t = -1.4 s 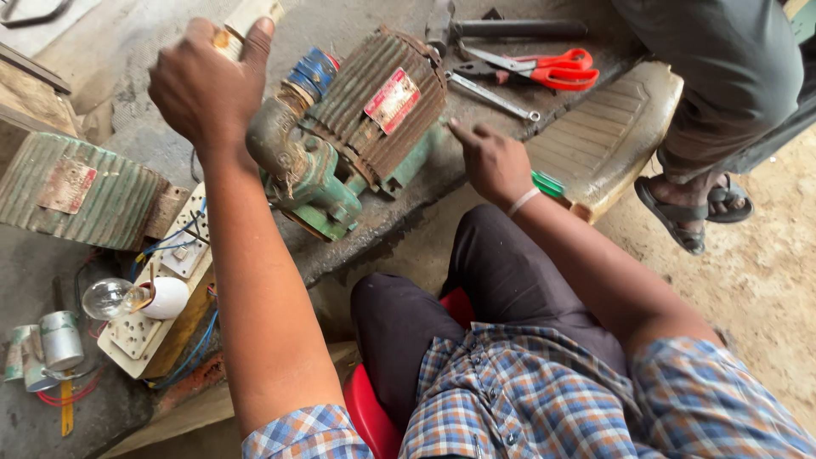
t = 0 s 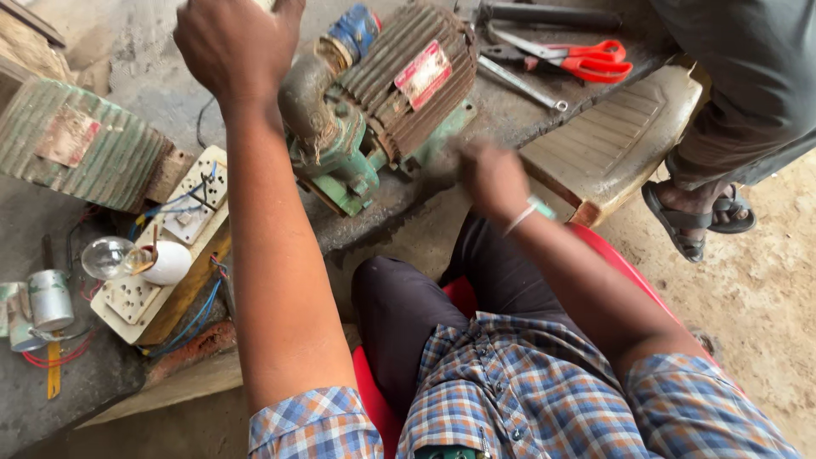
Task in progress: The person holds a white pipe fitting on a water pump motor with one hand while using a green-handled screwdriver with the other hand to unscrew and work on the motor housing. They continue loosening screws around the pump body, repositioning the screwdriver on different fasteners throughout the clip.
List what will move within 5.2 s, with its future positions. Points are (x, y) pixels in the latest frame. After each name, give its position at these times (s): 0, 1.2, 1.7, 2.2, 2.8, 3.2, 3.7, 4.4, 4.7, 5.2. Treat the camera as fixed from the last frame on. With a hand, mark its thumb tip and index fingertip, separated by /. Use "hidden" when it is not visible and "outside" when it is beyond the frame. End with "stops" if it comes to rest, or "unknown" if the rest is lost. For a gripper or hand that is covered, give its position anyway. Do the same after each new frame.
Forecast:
green-handled screwdriver: (538, 207) (530, 193) (536, 168) (579, 166) (549, 175) (571, 152) (533, 188) (599, 151) (585, 146) (545, 187)
right hand: (465, 153)/(451, 137) (442, 172)/(433, 166) (461, 151)/(451, 144) (499, 118)/(497, 115) (473, 141)/(459, 131) (489, 115)/(483, 115) (444, 161)/(438, 152) (516, 106)/(510, 102) (505, 101)/(498, 98) (456, 164)/(448, 157)

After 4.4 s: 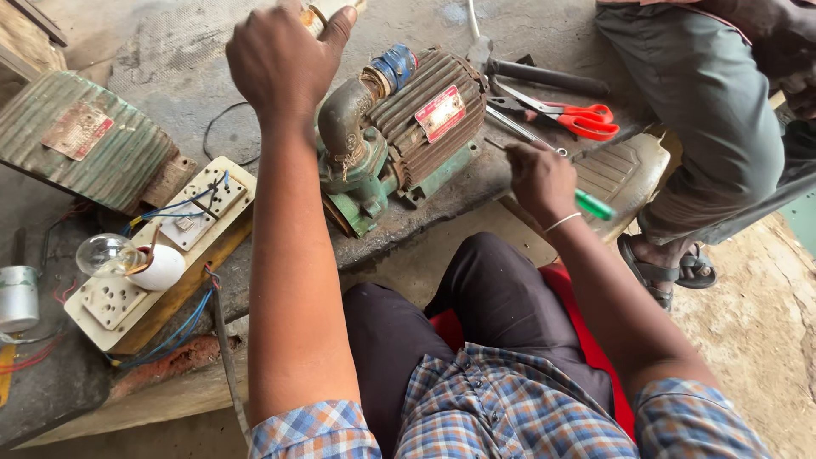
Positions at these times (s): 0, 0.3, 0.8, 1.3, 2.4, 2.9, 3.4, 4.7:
green-handled screwdriver: (587, 201) (575, 196) (538, 229) (543, 178) (555, 243) (524, 281) (500, 312) (506, 117)
left hand: (353, 17)/(296, 37) (357, 12)/(293, 18) (356, 13)/(298, 35) stops
right hand: (514, 154)/(508, 150) (505, 148)/(498, 144) (456, 200)/(450, 193) (465, 172)/(465, 173) (482, 195)/(463, 170) (429, 242)/(429, 234) (487, 306)/(482, 297) (469, 89)/(470, 74)

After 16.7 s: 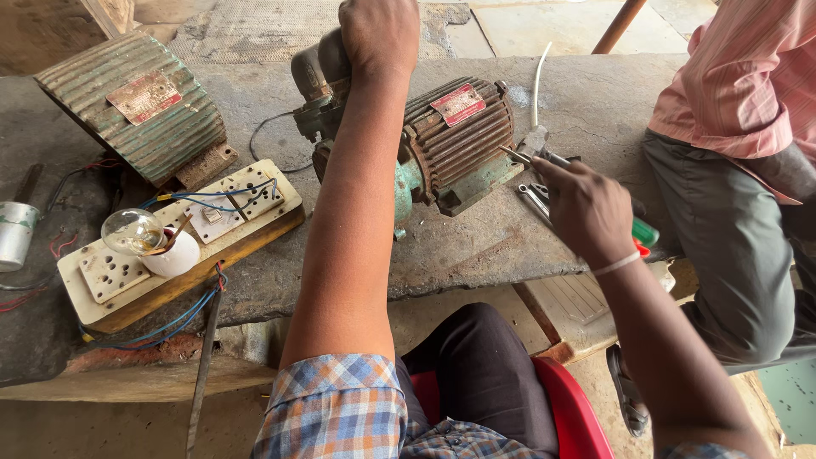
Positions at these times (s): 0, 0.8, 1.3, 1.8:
green-handled screwdriver: (636, 227) (605, 213) (642, 178) (668, 131)
right hand: (550, 176)/(536, 163) (506, 180)/(487, 175) (530, 152)/(520, 148) (567, 122)/(554, 124)

